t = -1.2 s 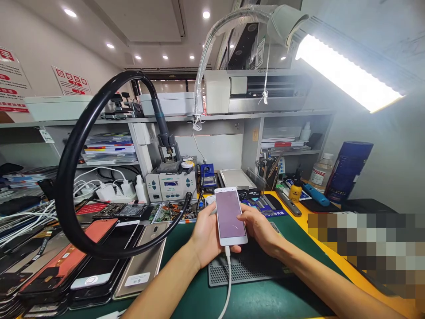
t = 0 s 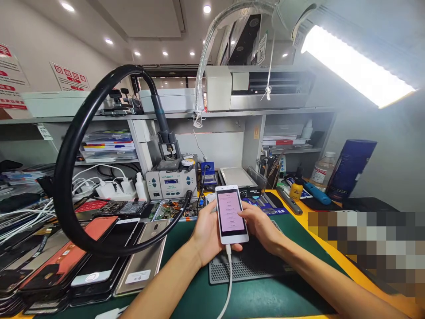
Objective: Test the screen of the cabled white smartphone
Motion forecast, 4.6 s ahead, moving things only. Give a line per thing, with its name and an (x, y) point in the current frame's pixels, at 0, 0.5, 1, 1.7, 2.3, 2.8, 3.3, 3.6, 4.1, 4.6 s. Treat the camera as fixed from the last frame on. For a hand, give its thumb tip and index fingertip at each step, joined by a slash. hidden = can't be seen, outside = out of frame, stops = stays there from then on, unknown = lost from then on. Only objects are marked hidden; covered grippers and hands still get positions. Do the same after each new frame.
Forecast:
white smartphone: (232, 214) (232, 215) (233, 215) (232, 215) (232, 215) (232, 215) (233, 214) (228, 209) (213, 202) (216, 203)
white charging cable: (230, 284) (231, 285) (231, 285) (231, 285) (231, 285) (231, 286) (231, 286) (227, 287) (212, 294) (213, 289)
left hand: (223, 200)/(245, 207) (222, 199)/(245, 210) (224, 199)/(244, 212) (224, 200)/(246, 211) (222, 198)/(245, 210) (220, 198)/(245, 211) (218, 194)/(245, 211) (212, 192)/(241, 202) (199, 189)/(222, 190) (200, 191)/(224, 192)
right hand: (237, 214)/(228, 212) (235, 203)/(230, 214) (238, 201)/(229, 216) (237, 204)/(231, 212) (237, 206)/(233, 211) (238, 202)/(230, 216) (242, 194)/(225, 209) (241, 195)/(228, 201) (210, 234)/(216, 250) (215, 231)/(223, 244)

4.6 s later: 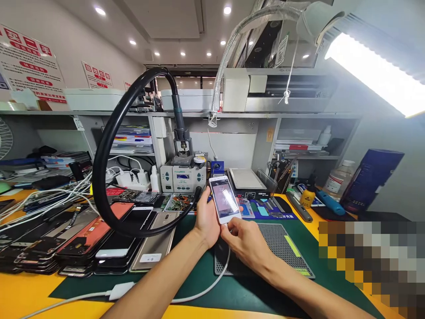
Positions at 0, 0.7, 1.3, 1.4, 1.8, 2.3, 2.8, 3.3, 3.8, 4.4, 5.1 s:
white smartphone: (225, 200) (227, 201) (228, 202) (228, 202) (228, 201) (228, 201) (221, 201) (213, 200) (210, 199) (204, 194) (208, 196)
white charging cable: (218, 280) (216, 285) (216, 285) (216, 285) (216, 286) (215, 288) (213, 290) (210, 300) (206, 302) (198, 305) (202, 302)
left hand: (210, 187)/(233, 191) (212, 187)/(235, 192) (214, 188)/(235, 193) (214, 188)/(235, 193) (214, 188)/(235, 192) (216, 188)/(235, 192) (207, 181)/(228, 189) (199, 183)/(220, 187) (197, 183)/(215, 184) (190, 181)/(210, 179) (194, 181)/(215, 180)
right hand: (222, 227)/(230, 240) (225, 229)/(231, 238) (227, 228)/(229, 238) (227, 228)/(229, 238) (228, 229)/(229, 238) (227, 229)/(229, 238) (223, 228)/(227, 240) (214, 228)/(220, 240) (207, 226)/(218, 239) (201, 227)/(208, 242) (204, 227)/(208, 237)

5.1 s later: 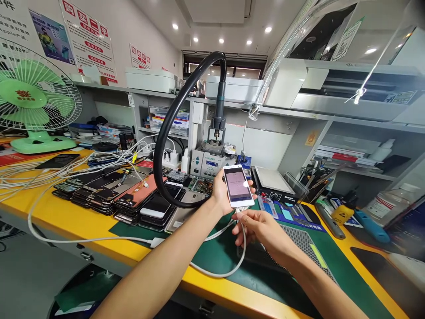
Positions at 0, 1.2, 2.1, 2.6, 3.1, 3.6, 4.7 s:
white smartphone: (238, 186) (242, 187) (260, 202) stops
white charging cable: (227, 274) (227, 278) (242, 278) (247, 271) (245, 273) (243, 273) (238, 277)
left hand: (226, 169)/(248, 173) (228, 171)/(254, 182) (255, 186)/(278, 197) (258, 187)/(276, 199) (258, 185)/(276, 198) (254, 182)/(274, 199) (250, 182)/(272, 199)
right hand: (235, 212)/(235, 223) (234, 210)/(233, 222) (266, 201)/(261, 197) (264, 201)/(258, 198) (268, 200)/(259, 194) (271, 201)/(260, 191) (269, 207)/(260, 195)

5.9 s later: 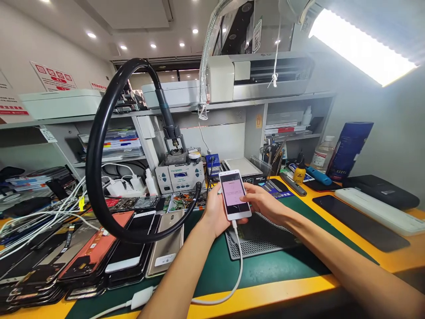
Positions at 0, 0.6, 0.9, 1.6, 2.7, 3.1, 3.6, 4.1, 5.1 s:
right hand: (240, 200)/(231, 189) (239, 193)/(232, 190) (238, 193)/(233, 191) (239, 193)/(233, 191) (245, 202)/(233, 191) (248, 212)/(232, 193) (247, 213)/(230, 191) (247, 213)/(230, 191) (245, 210)/(231, 191)

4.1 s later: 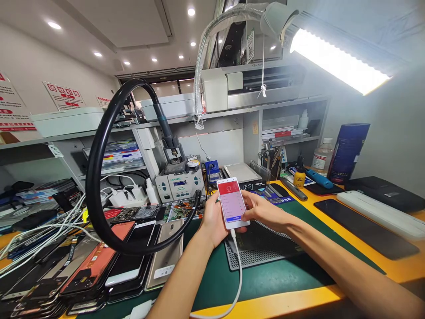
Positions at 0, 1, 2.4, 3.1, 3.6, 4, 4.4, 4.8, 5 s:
white charging cable: (238, 294) (239, 293) (238, 293) (239, 291) (238, 292) (239, 292) (236, 286) (238, 285) (242, 282)
left hand: (226, 191)/(245, 196) (224, 189)/(244, 197) (223, 190)/(245, 197) (223, 189)/(244, 197) (223, 189)/(243, 197) (223, 189)/(243, 196) (217, 187)/(241, 192) (222, 185)/(241, 192) (212, 184)/(230, 192)
right hand: (245, 221)/(228, 199) (242, 218)/(228, 199) (244, 219)/(229, 200) (246, 217)/(232, 200) (240, 196)/(232, 199) (239, 199)/(232, 198) (232, 203)/(229, 195) (230, 211)/(228, 194) (237, 206)/(226, 195)

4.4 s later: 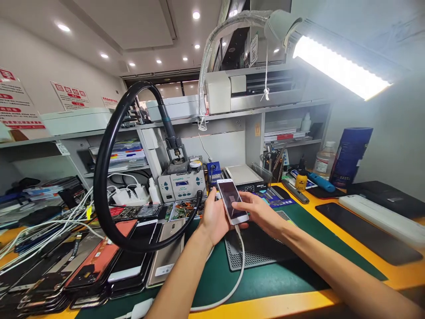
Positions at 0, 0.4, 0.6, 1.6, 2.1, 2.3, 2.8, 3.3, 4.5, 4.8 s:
white smartphone: (232, 201) (234, 200) (238, 198) (233, 206) (237, 201) (238, 202) (238, 202) (235, 202) (240, 204) (256, 213)
white charging cable: (236, 286) (238, 285) (242, 283) (249, 286) (253, 268) (252, 258) (248, 269) (244, 282) (244, 275) (252, 272)
left hand: (219, 187)/(243, 193) (224, 186)/(242, 193) (214, 185)/(232, 193) (221, 190)/(242, 200) (224, 188)/(243, 195) (225, 190)/(244, 195) (224, 191)/(241, 199) (223, 186)/(245, 197) (227, 185)/(251, 195) (244, 191)/(270, 207)
right hand: (233, 204)/(230, 196) (231, 211)/(229, 195) (238, 207)/(228, 196) (236, 200)/(230, 200) (240, 201)/(237, 202) (244, 196)/(242, 198) (243, 197)/(234, 195) (243, 190)/(233, 194) (244, 191)/(236, 184) (252, 189)/(245, 185)

